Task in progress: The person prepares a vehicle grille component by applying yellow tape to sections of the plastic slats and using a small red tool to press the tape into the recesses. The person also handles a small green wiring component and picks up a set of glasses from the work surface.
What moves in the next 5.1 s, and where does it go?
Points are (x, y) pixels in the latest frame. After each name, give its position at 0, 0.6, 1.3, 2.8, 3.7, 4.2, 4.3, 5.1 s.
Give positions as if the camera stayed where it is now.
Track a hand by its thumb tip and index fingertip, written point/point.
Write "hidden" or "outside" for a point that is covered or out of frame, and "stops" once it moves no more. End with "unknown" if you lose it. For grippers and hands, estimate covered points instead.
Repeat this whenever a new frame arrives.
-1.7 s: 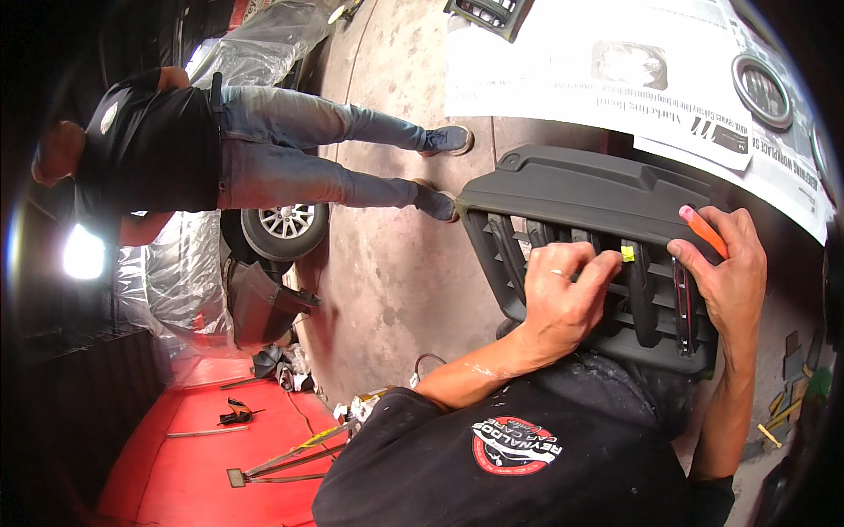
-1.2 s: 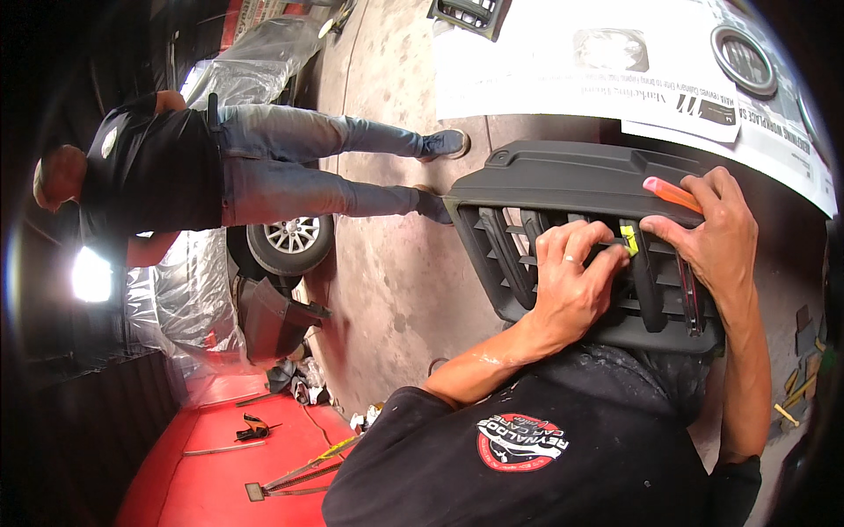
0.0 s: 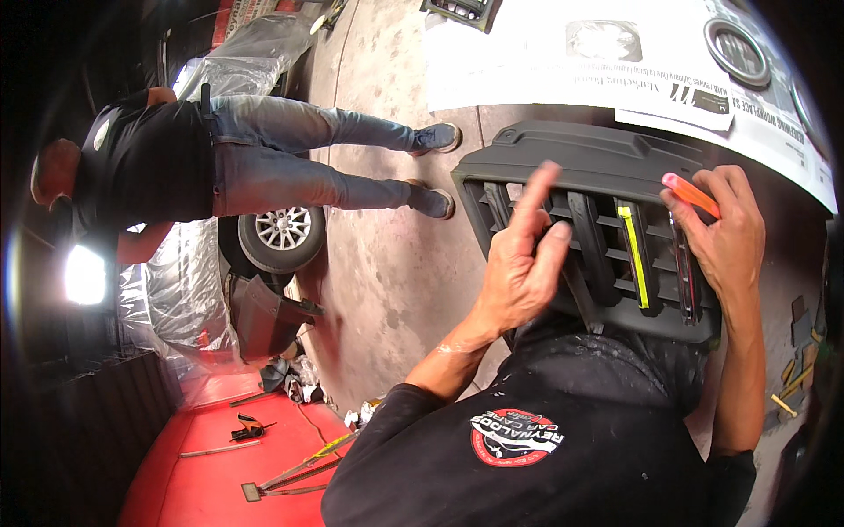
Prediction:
orange utility knife: (692, 196) (696, 201) (696, 179) (691, 180) (729, 280) hidden hidden (763, 225)
long yellow and black tape strip: (634, 257) (635, 262) (633, 261) (526, 317) (634, 268) (784, 244) (796, 287) (738, 273)
left hand: (564, 233)/(549, 179) (623, 227)/(617, 213) (616, 217)/(608, 206) (457, 264)/(485, 290) (558, 264)/(547, 160) (562, 212)/(552, 170) (574, 218)/(564, 176) (602, 224)/(595, 187)
right hand: (674, 197)/(700, 186) (692, 191)/(703, 183) (677, 216)/(697, 167) (677, 214)/(699, 176) (677, 274)/(679, 257) (813, 289)/(806, 278) (818, 275)/(810, 261) (741, 234)/(761, 234)

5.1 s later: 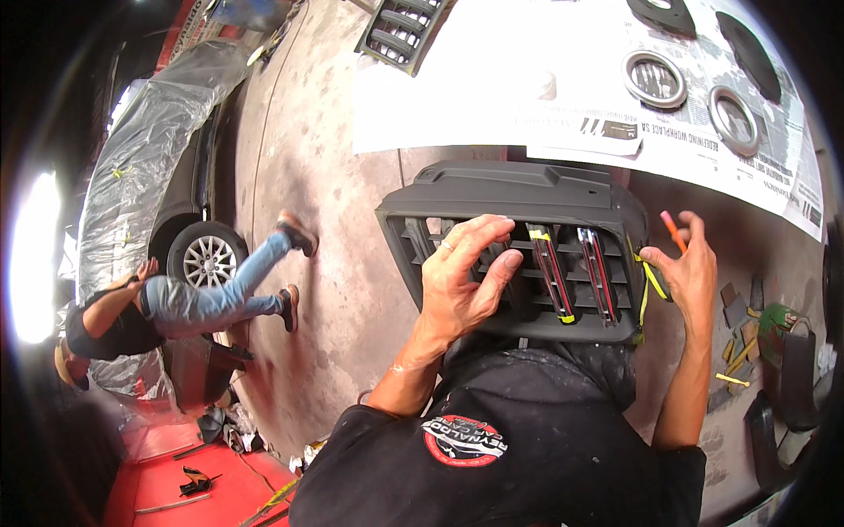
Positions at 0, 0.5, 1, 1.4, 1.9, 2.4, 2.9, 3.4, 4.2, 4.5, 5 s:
orange utility knife: (675, 233) (684, 261) (716, 266) (746, 286) (604, 248) (568, 256) (556, 269) (552, 276) (549, 278) (547, 279) (538, 275)
left hand: (514, 254)/(507, 223) (514, 260)/(509, 232) (511, 262)/(507, 236) (536, 296)/(541, 280) (531, 311)/(536, 297) (530, 319)/(534, 305) (540, 330)/(555, 313) (539, 330)/(558, 310) stops
right hand: (653, 245)/(674, 242) (661, 276)/(666, 274) (691, 273)/(696, 266) (751, 282)/(738, 266) (600, 259)/(593, 257) (575, 289)/(571, 280) (570, 296)/(562, 283) (567, 297)/(563, 287) (568, 299)/(562, 291) (566, 300)/(562, 292) (568, 303)/(569, 296)

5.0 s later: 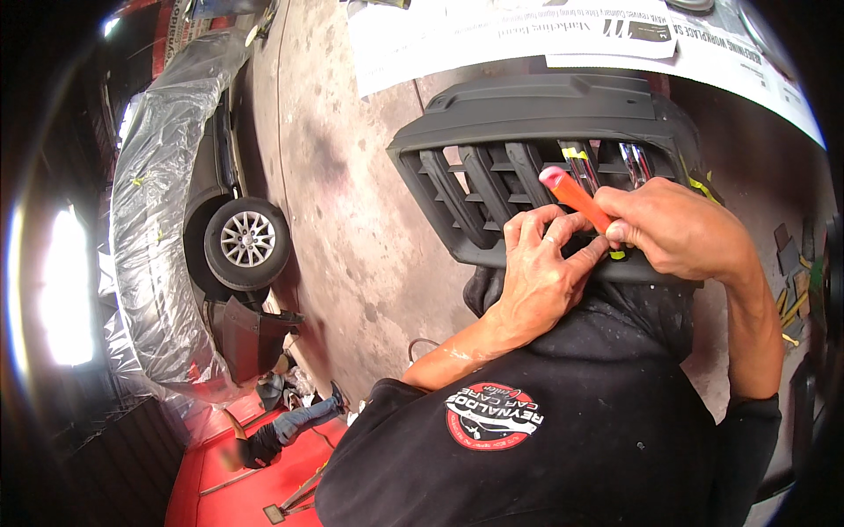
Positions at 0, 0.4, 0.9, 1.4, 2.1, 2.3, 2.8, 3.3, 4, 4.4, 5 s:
orange utility knife: (578, 200) (587, 190) (579, 206) (573, 197) (587, 179) (586, 181) (585, 182) (583, 191) (702, 143) (762, 160) (727, 202)
left hand: (588, 262)/(611, 239) (590, 262)/(609, 240) (589, 261)/(609, 240) (602, 266)/(607, 234) (603, 262)/(606, 233) (604, 262)/(606, 234) (603, 261)/(606, 233) (603, 260)/(607, 230) (611, 264)/(624, 249) (613, 268)/(623, 250) (607, 266)/(613, 240)
right hand: (617, 234)/(617, 226) (612, 223)/(622, 216) (614, 233)/(612, 223) (614, 231)/(617, 222) (614, 218)/(619, 211) (613, 213)/(617, 208) (614, 220)/(618, 213) (617, 231)/(626, 224) (686, 164)/(668, 165) (731, 163)/(722, 143) (683, 186)/(682, 170)

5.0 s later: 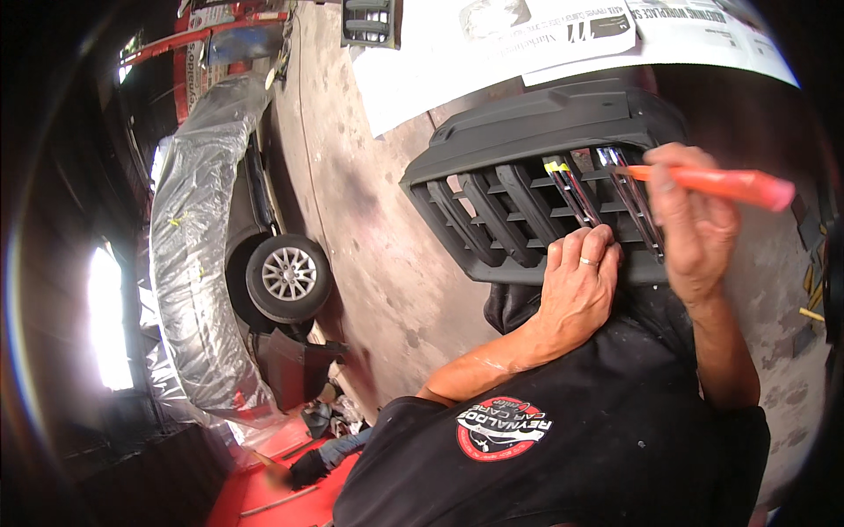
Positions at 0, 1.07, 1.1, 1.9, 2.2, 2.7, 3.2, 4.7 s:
orange utility knife: (705, 182) (672, 174) (672, 174) (661, 189) (658, 194) (656, 200) (655, 207) (790, 164)
black plastic vent grille: (550, 184) (551, 183) (551, 183) (549, 185) (547, 187) (540, 192) (536, 194) (527, 198)
left hand: (613, 270)/(615, 243) (603, 274)/(618, 255) (602, 273)/(618, 256) (602, 271)/(610, 258) (588, 278)/(601, 271) (566, 281)/(588, 269) (570, 280)/(575, 270) (518, 224)/(511, 179)
right hand: (657, 177)/(653, 161) (626, 156)/(620, 139) (626, 156)/(620, 139) (616, 168)/(615, 147) (614, 173)/(614, 152) (613, 181)/(613, 160) (614, 186)/(612, 165) (766, 165)/(767, 177)

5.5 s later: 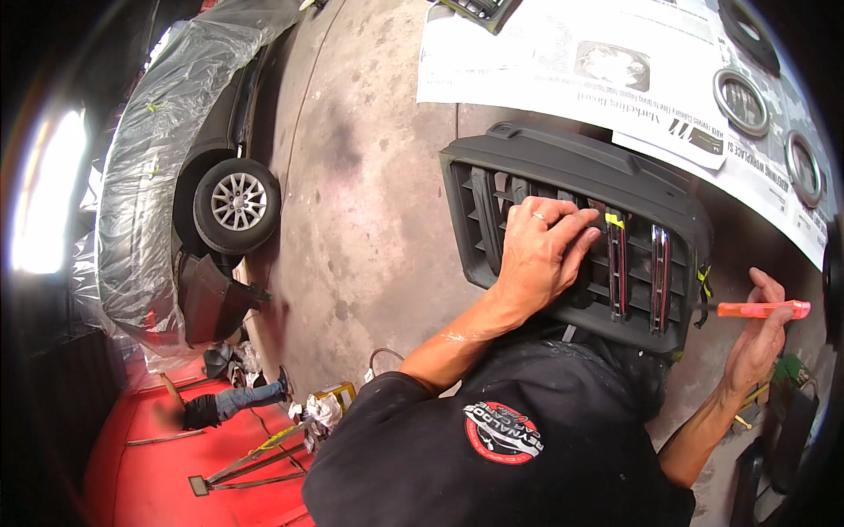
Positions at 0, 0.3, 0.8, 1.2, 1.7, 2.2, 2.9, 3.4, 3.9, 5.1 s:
orange utility knife: (758, 310) (695, 316) (631, 332) (619, 321) (603, 321) (596, 323) (590, 318) (599, 326) (595, 323) (664, 334)
black plastic vent grille: (576, 240) (580, 236) (583, 231) (584, 232) (584, 232) (583, 232) (584, 232) (583, 232) (582, 233) (598, 230)
left hand: (588, 234)/(592, 214) (593, 234)/(600, 211) (596, 246)/(606, 216) (593, 246)/(606, 218) (593, 246)/(608, 217) (593, 245)/(608, 218) (588, 244)/(609, 219) (593, 244)/(607, 214) (588, 244)/(608, 218) (610, 228)/(605, 221)
right hand: (784, 296)/(762, 273) (675, 305)/(678, 293) (621, 305)/(638, 290) (618, 289)/(630, 280) (618, 278)/(626, 260) (614, 276)/(623, 249) (609, 274)/(618, 246) (615, 279)/(621, 256) (612, 272)/(621, 248) (659, 266)/(671, 246)

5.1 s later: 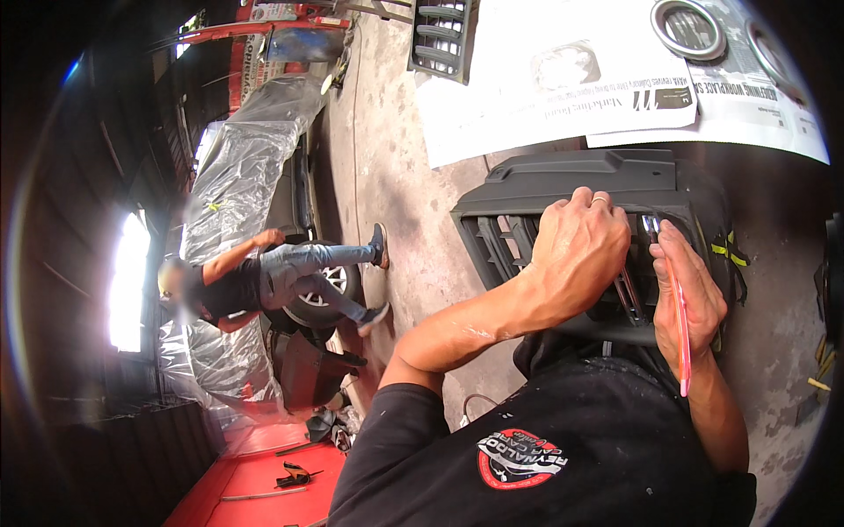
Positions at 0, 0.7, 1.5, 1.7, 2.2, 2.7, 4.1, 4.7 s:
orange utility knife: (682, 329) (675, 332) (675, 332) (674, 330) (666, 325) (665, 327) (669, 325) (799, 296)
small yellow tape scrap: hidden hidden hidden hidden hidden hidden (578, 240) (649, 236)
left hand: (608, 237)/(600, 231) (578, 214)/(574, 207) (604, 230)/(598, 221) (598, 227)/(591, 218) (594, 232)/(589, 225) (589, 232)/(584, 228) (561, 252)/(556, 245) (626, 229)/(633, 215)
right hand: (663, 259)/(663, 234) (654, 263)/(656, 237) (654, 261)/(657, 237) (655, 261)/(655, 238) (652, 259)/(650, 234) (650, 259)/(649, 233) (655, 259)/(651, 237) (778, 245)/(783, 204)

